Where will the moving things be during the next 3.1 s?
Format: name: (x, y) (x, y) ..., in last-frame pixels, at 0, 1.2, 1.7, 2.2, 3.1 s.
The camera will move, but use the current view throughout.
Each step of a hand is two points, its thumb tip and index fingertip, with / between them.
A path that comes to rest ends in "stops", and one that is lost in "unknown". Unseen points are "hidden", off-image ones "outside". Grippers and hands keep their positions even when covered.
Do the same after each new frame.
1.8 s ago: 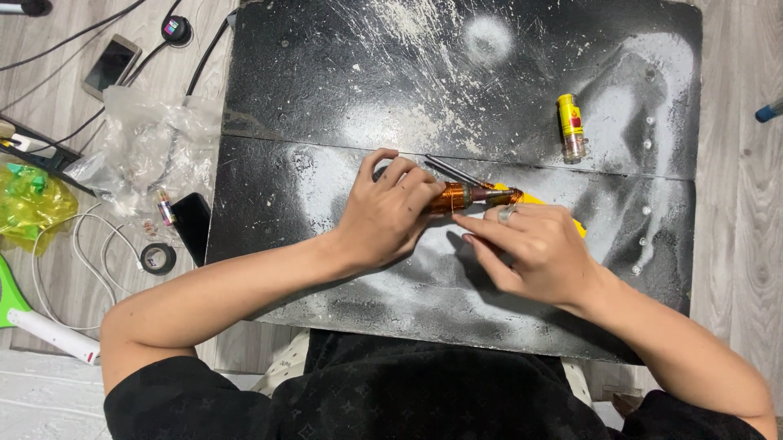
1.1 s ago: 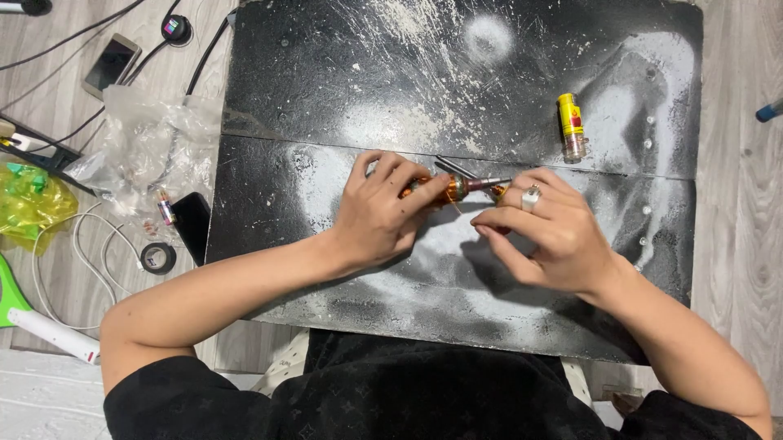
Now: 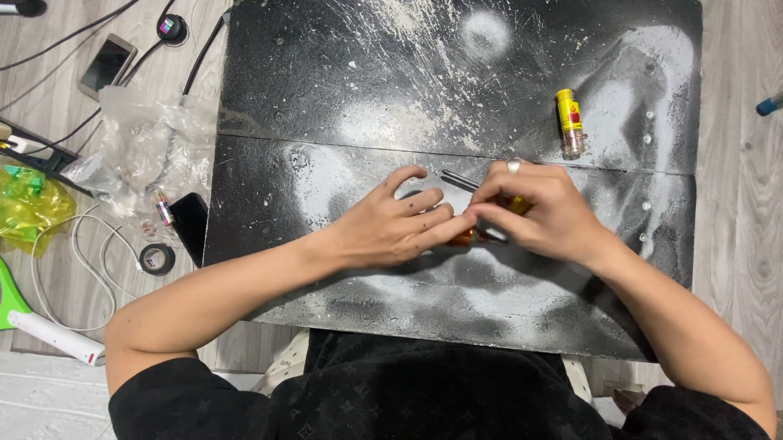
copper-wire-wound stubby screwdriver: (456, 235) (434, 207) (419, 162) (416, 153) (388, 114)
yellow and red screwdriver: (516, 204) (505, 205) (518, 217) (562, 171) (561, 238)
left hand: (449, 234)/(471, 217) (436, 229)/(453, 211) (420, 185)/(424, 164) (423, 176)/(424, 154) (385, 125)/(384, 99)
right hand: (470, 209)/(473, 209) (499, 222)/(497, 181) (506, 229)/(490, 208) (548, 180)/(536, 152) (560, 234)/(526, 221)

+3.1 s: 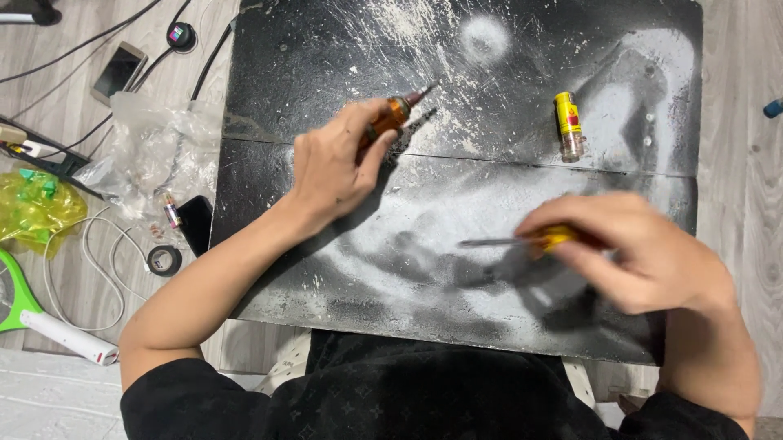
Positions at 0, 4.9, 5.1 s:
copper-wire-wound stubby screwdriver: (388, 119) (438, 208) (436, 209)
yellow and red screwdriver: (553, 238) (564, 173) (564, 173)
left hand: (385, 129)/(384, 104) (451, 267)/(457, 225) (418, 231)/(459, 187)
right hand: (558, 235)/(524, 223) (530, 233)/(482, 214) (497, 234)/(478, 216)

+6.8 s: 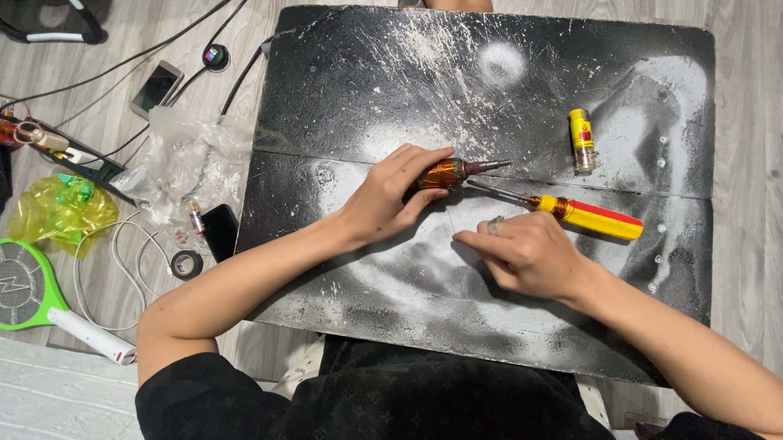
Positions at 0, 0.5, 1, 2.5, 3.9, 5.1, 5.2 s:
copper-wire-wound stubby screwdriver: (443, 174) (466, 253) (462, 220) (447, 236) (422, 179) (377, 118) (377, 120)
yellow and red screwdriver: (557, 207) (557, 207) (557, 207) (513, 207) (570, 197) (745, 243) (735, 266)
left hand: (444, 191)/(451, 154) (458, 254)/(483, 238) (461, 235)/(476, 203) (462, 256)/(471, 224) (441, 189)/(442, 180) (401, 120)/(398, 108) (400, 122)/(398, 109)
right hand: (479, 244)/(465, 239) (482, 211)/(481, 208) (481, 228)/(484, 226) (489, 214)/(481, 190) (558, 214)/(537, 187) (734, 258)/(706, 215) (725, 278)/(702, 236)

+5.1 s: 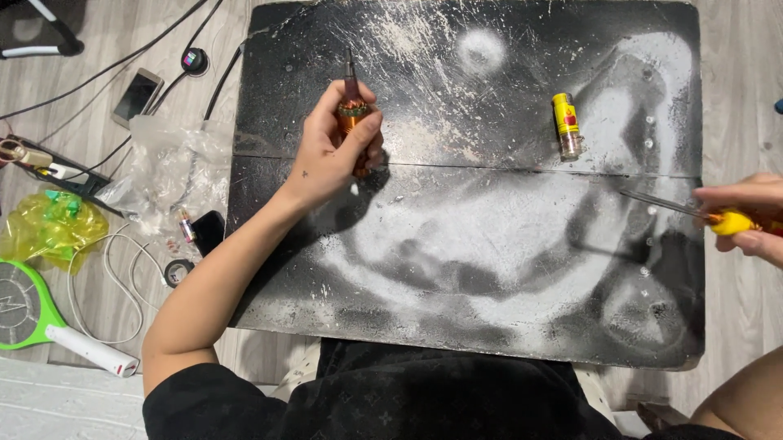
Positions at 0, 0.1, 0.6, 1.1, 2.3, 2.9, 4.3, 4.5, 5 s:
copper-wire-wound stubby screwdriver: (352, 117) (352, 119) (290, 106) (241, 112) (177, 113) (141, 119) (61, 110) (49, 109) (256, 134)
yellow and red screwdriver: (732, 222) (722, 247) (683, 287) (614, 268) (616, 216) (682, 213) (716, 167) (623, 264) (599, 197)
left hand: (377, 118)/(373, 105) (375, 120)/(373, 107) (322, 116)/(317, 101) (267, 113)/(259, 100) (202, 111)/(190, 102) (163, 117)/(154, 109) (77, 98)/(67, 97) (66, 91)/(55, 91) (287, 133)/(286, 120)
right hand: (724, 237)/(695, 196) (716, 258)/(691, 217) (692, 292)/(648, 254) (626, 287)/(592, 242) (622, 230)/(598, 206) (673, 231)/(647, 198) (707, 196)/(704, 150) (655, 274)/(615, 238) (612, 218)/(595, 183)

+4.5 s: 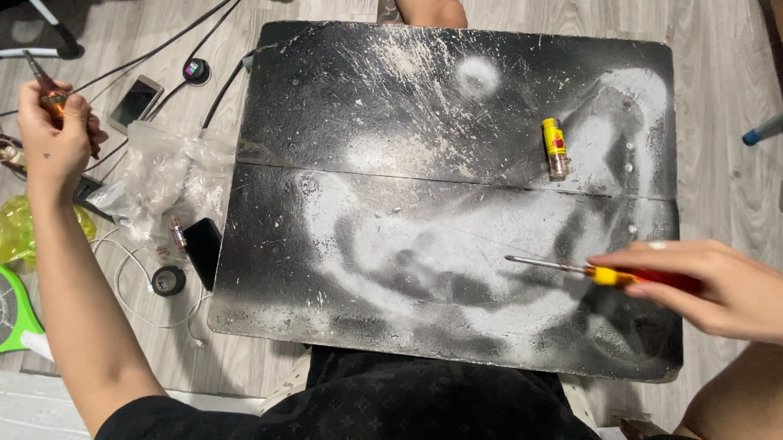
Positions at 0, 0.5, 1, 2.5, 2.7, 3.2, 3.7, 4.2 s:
copper-wire-wound stubby screwdriver: (56, 105) (269, 139) (405, 201) (434, 247) (434, 230) (434, 240) stops
yellow and red screwdriver: (609, 276) (589, 214) stops
left hand: (75, 89)/(64, 89) (298, 140)/(298, 127) (431, 211)/(424, 188) (442, 267)/(454, 225) (436, 246)/(448, 209) (436, 261)/(446, 207) (436, 263)/(458, 202) (435, 263)/(443, 179)
right hand: (639, 285)/(603, 251) (599, 233)/(584, 200) (509, 232)/(505, 199) (458, 231)/(462, 232) (451, 245)/(454, 247) (462, 243)/(459, 242) (455, 243)/(462, 247) (462, 243)/(456, 242)

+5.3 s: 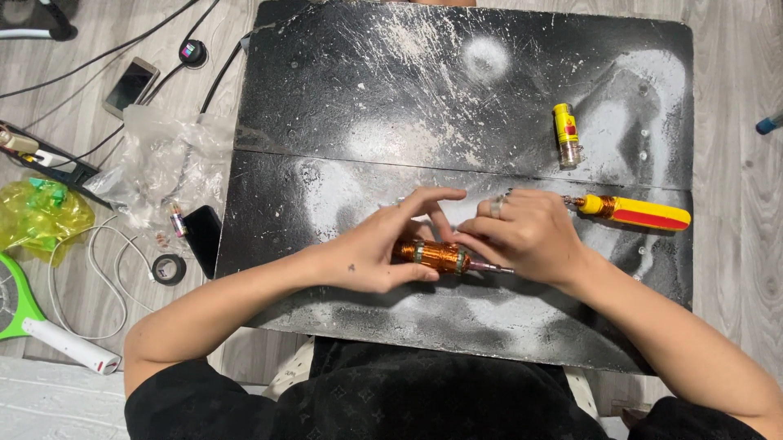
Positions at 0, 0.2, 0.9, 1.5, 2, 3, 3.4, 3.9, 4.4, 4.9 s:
copper-wire-wound stubby screwdriver: (439, 257) (436, 261) (425, 213) (444, 273) (436, 257) (404, 204) (384, 166) (373, 149) (368, 141) (360, 132)
yellow and red screwdriver: (598, 205) (598, 205) (598, 205) (598, 205) (598, 205) (547, 184) (536, 224) (566, 184) (582, 182) (548, 221)
left hand: (437, 279)/(464, 193) (431, 280)/(465, 192) (436, 230)/(436, 189) (438, 287)/(472, 209) (430, 273)/(458, 233) (405, 221)/(411, 206) (391, 183)/(385, 165) (379, 166)/(370, 150) (376, 157)/(364, 144) (368, 144)/(354, 135)
right hand: (457, 235)/(466, 234) (457, 237)/(478, 241) (465, 236)/(448, 237) (461, 235)/(484, 232) (458, 237)/(482, 239) (512, 178)/(507, 173) (508, 230)/(493, 226) (544, 181)/(534, 173) (551, 183)/(543, 172) (530, 225)/(518, 209)

